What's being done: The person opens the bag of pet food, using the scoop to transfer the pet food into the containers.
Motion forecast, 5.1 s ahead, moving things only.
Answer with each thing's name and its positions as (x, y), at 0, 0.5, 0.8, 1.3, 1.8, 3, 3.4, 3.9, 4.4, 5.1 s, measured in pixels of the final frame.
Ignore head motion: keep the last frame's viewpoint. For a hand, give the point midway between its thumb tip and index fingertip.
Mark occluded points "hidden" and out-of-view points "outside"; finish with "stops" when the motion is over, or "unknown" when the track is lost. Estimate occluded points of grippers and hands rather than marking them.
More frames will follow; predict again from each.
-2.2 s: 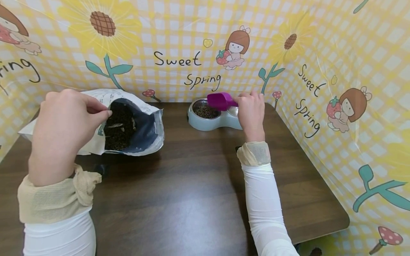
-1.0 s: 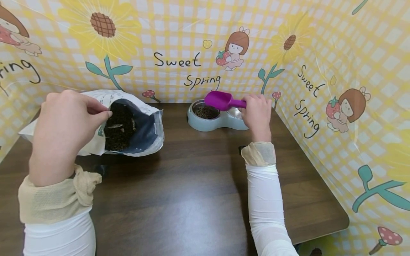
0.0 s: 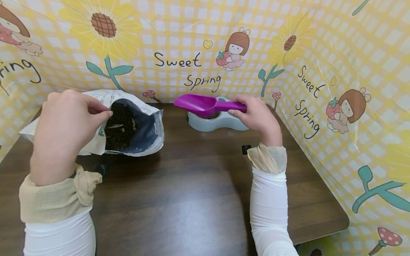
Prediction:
purple plastic scoop: (208, 106) (195, 114) (191, 119) (169, 130) (148, 133) (135, 138) (135, 140) (135, 136) (133, 133) (134, 129)
right hand: (222, 110) (216, 115) (212, 119) (188, 128) (161, 133) (142, 141) (141, 140) (145, 136) (147, 131) (148, 127)

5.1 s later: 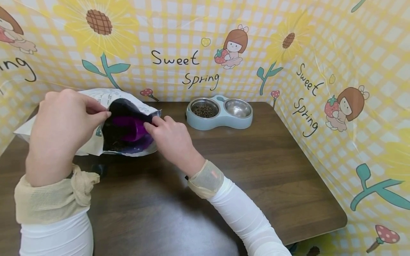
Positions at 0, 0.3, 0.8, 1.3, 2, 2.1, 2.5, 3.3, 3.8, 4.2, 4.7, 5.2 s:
purple plastic scoop: (131, 129) (131, 129) (132, 128) (139, 126) (152, 131) (154, 130) (164, 128) (200, 120) (228, 108) (258, 102) (265, 109) (261, 109)
right hand: (145, 126) (148, 129) (151, 131) (162, 127) (179, 127) (180, 128) (189, 126) (221, 121) (246, 115) (269, 113) (272, 116) (265, 112)

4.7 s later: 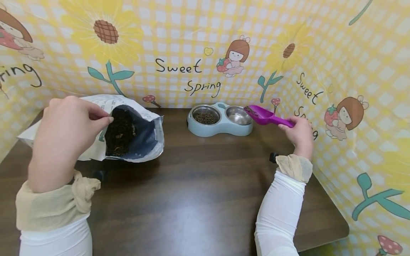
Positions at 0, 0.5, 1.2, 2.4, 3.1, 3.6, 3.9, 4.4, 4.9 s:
purple plastic scoop: (266, 116) (262, 116) (254, 112) (256, 110) (245, 99) (194, 128) (170, 138) (141, 141) (134, 143)
right hand: (273, 123) (266, 119) (265, 113) (268, 113) (254, 112) (213, 131) (190, 138) (154, 137) (145, 141)

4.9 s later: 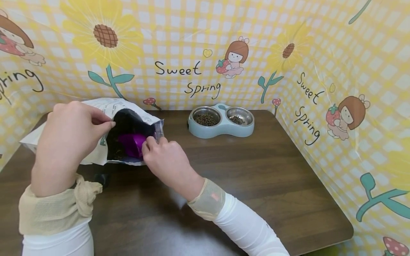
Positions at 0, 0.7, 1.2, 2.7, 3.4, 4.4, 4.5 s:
purple plastic scoop: (134, 145) (135, 145) (138, 144) (141, 143) (145, 140) (168, 136) (173, 136)
right hand: (145, 144) (150, 151) (154, 149) (160, 145) (168, 143) (194, 138) (198, 138)

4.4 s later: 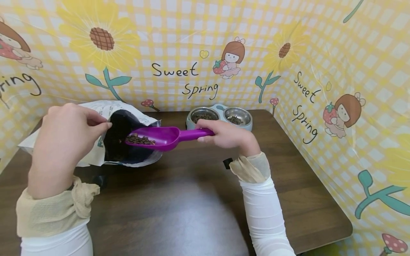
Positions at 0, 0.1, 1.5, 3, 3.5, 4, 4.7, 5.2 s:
purple plastic scoop: (165, 137) (171, 137) (230, 117) (259, 117) (252, 112) (253, 112) (253, 112) (250, 108)
right hand: (191, 138) (195, 138) (246, 126) (266, 121) (264, 115) (265, 112) (264, 111) (261, 115)

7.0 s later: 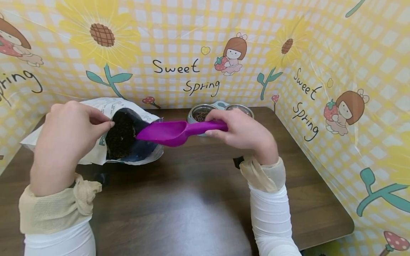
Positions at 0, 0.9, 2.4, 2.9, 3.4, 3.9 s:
purple plastic scoop: (176, 132) (145, 144) (138, 147) stops
right hand: (199, 131) (160, 141) (151, 148) (152, 147) (151, 148) (155, 147)

